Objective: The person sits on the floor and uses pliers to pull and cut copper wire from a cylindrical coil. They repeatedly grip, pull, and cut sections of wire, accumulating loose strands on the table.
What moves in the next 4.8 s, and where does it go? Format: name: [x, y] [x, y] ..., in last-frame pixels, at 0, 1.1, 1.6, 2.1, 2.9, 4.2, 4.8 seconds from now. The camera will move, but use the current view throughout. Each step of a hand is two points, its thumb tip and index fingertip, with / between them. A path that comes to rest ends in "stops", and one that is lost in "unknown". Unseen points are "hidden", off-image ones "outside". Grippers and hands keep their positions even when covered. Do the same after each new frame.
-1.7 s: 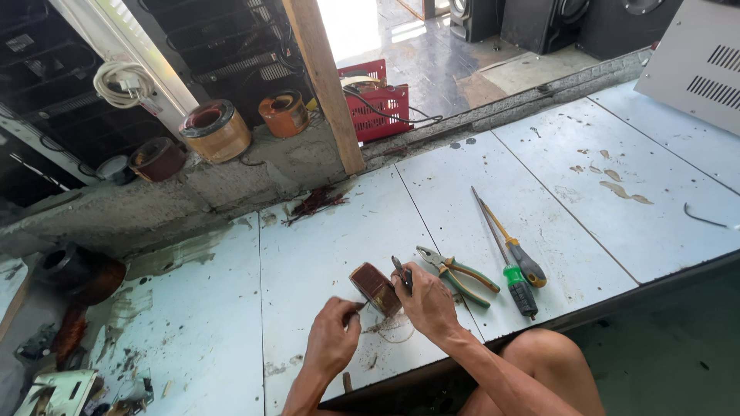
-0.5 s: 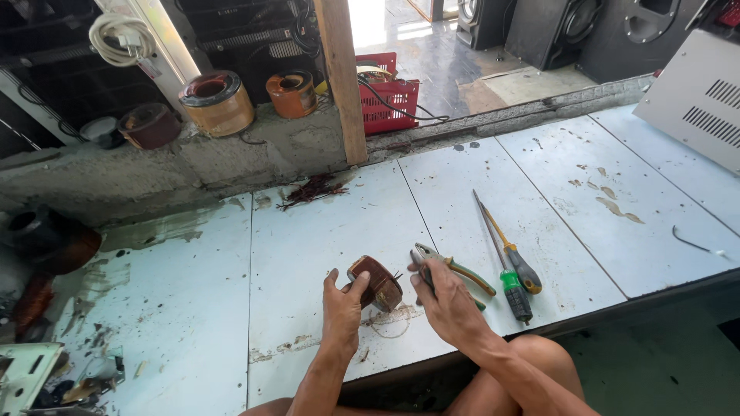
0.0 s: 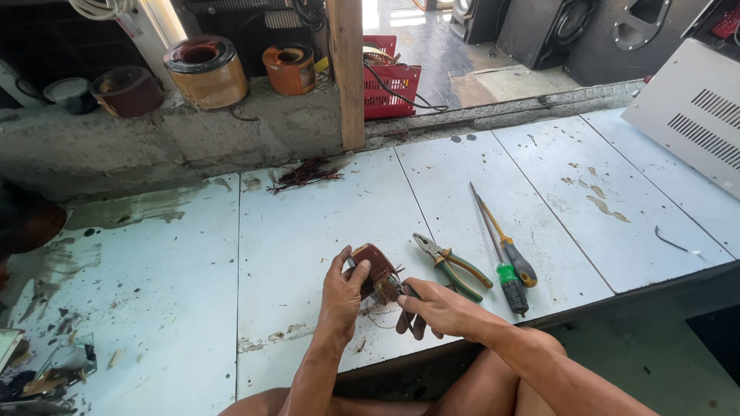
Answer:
right hand: [398, 298]/[405, 307] [392, 293]/[406, 298] [392, 295]/[403, 298] [388, 296]/[406, 309] [398, 292]/[399, 280] [393, 310]/[396, 318] [392, 309]/[394, 318]

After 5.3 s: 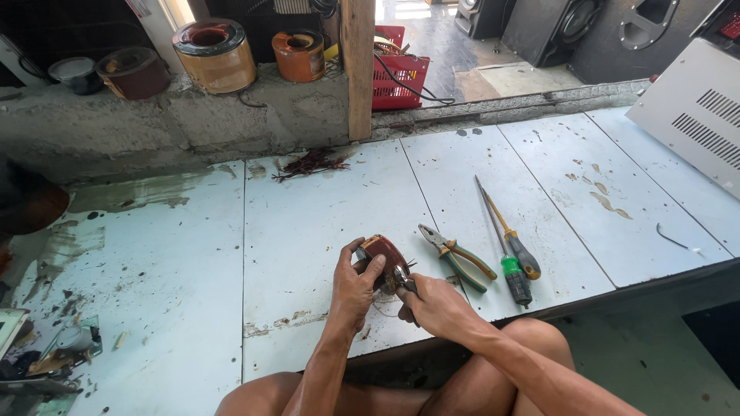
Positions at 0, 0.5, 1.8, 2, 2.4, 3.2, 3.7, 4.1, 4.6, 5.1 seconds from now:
right hand: [401, 291]/[401, 303] [400, 283]/[414, 290] [385, 279]/[400, 291] [391, 287]/[402, 284] [395, 282]/[391, 274] [398, 275]/[403, 282] [403, 298]/[406, 312] [401, 297]/[404, 308] [397, 295]/[396, 308] [399, 299]/[397, 312]

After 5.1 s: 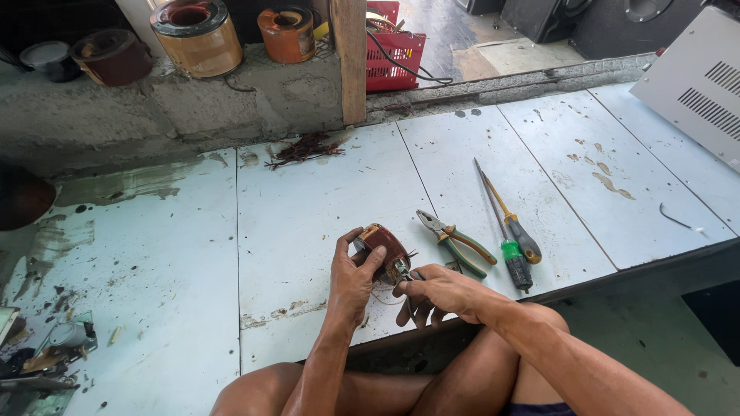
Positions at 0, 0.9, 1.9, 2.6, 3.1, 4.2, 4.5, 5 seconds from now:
small black-handled wire cutters: [412, 278] [410, 278] [420, 272] [438, 271] stops
left hand: [386, 246]/[363, 227] [387, 248]/[363, 229] [374, 241]/[356, 226] [394, 249]/[350, 230] [379, 277]/[382, 257] [345, 272]/[351, 282] [346, 253]/[371, 275] [343, 269]/[346, 276]
right hand: [397, 287]/[395, 300] [396, 284]/[400, 295] [414, 276]/[426, 279] [390, 261]/[402, 228] [392, 266]/[397, 247] [385, 262]/[397, 252] stops

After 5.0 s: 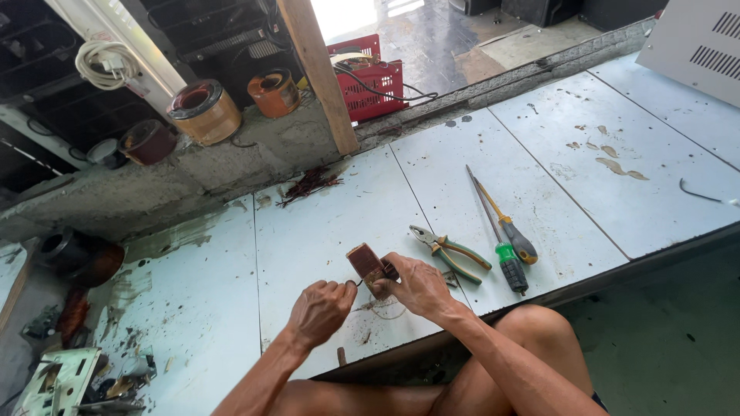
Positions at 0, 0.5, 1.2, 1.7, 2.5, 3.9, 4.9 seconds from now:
left hand: [340, 291]/[344, 297] [354, 290]/[364, 301] [350, 287]/[364, 297] [339, 296]/[342, 294] [350, 293]/[346, 302] [356, 269]/[335, 258] [354, 268]/[334, 256]
right hand: [373, 284]/[387, 271] [374, 283]/[385, 270] [373, 281]/[385, 269] [373, 287]/[384, 271] [373, 286]/[387, 270] [386, 254]/[387, 252] [388, 256]/[380, 256]

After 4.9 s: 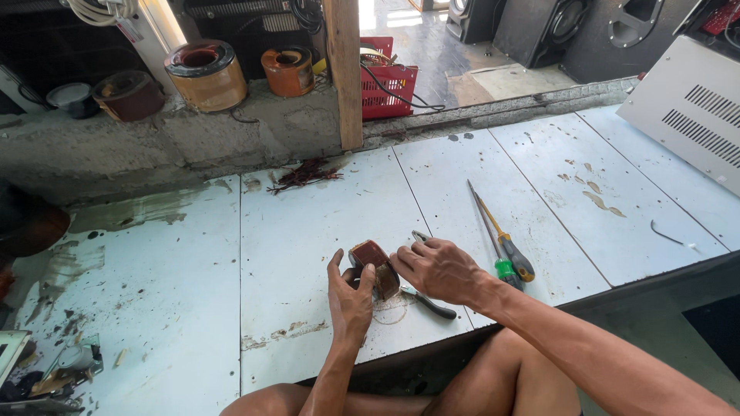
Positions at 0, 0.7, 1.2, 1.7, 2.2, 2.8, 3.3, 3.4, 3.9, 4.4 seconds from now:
green and yellow combination pliers: [421, 237] [421, 237] [446, 259] [446, 248] [445, 250] [440, 254] [443, 264] [444, 272] [445, 259] [445, 255]
right hand: [405, 257]/[396, 256] [399, 265]/[399, 275] [446, 259]/[463, 253] [449, 253]/[456, 266] [474, 249]/[438, 228] [451, 259]/[433, 235] [452, 270]/[452, 265] [447, 278]/[450, 283] [470, 259]/[438, 235] [461, 256]/[443, 231]

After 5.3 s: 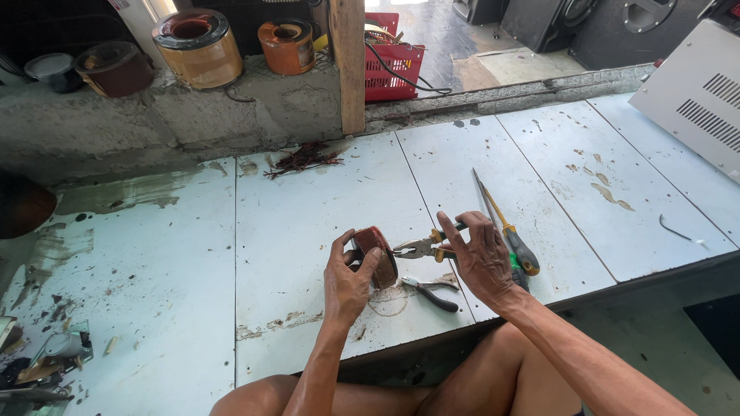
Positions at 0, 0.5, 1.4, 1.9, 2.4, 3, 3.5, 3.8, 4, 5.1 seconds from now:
green and yellow combination pliers: [439, 245] [442, 249] [451, 240] [438, 235] [435, 232] [438, 235] [450, 241] [430, 255] [427, 256] [411, 253]
left hand: [375, 247]/[352, 230] [377, 247]/[352, 229] [376, 248]/[352, 231] [376, 246]/[352, 230] [375, 246]/[352, 229] [376, 247]/[352, 230] [370, 243]/[347, 230] [357, 239]/[335, 232] [356, 238]/[334, 232] [359, 243]/[333, 235]
right hand: [443, 243]/[439, 216] [447, 250]/[456, 239] [468, 249]/[444, 226] [456, 225]/[428, 217] [449, 220]/[425, 209] [442, 233]/[448, 217] [456, 255]/[449, 234] [434, 275]/[436, 234] [430, 276]/[433, 232] [409, 275]/[424, 231]

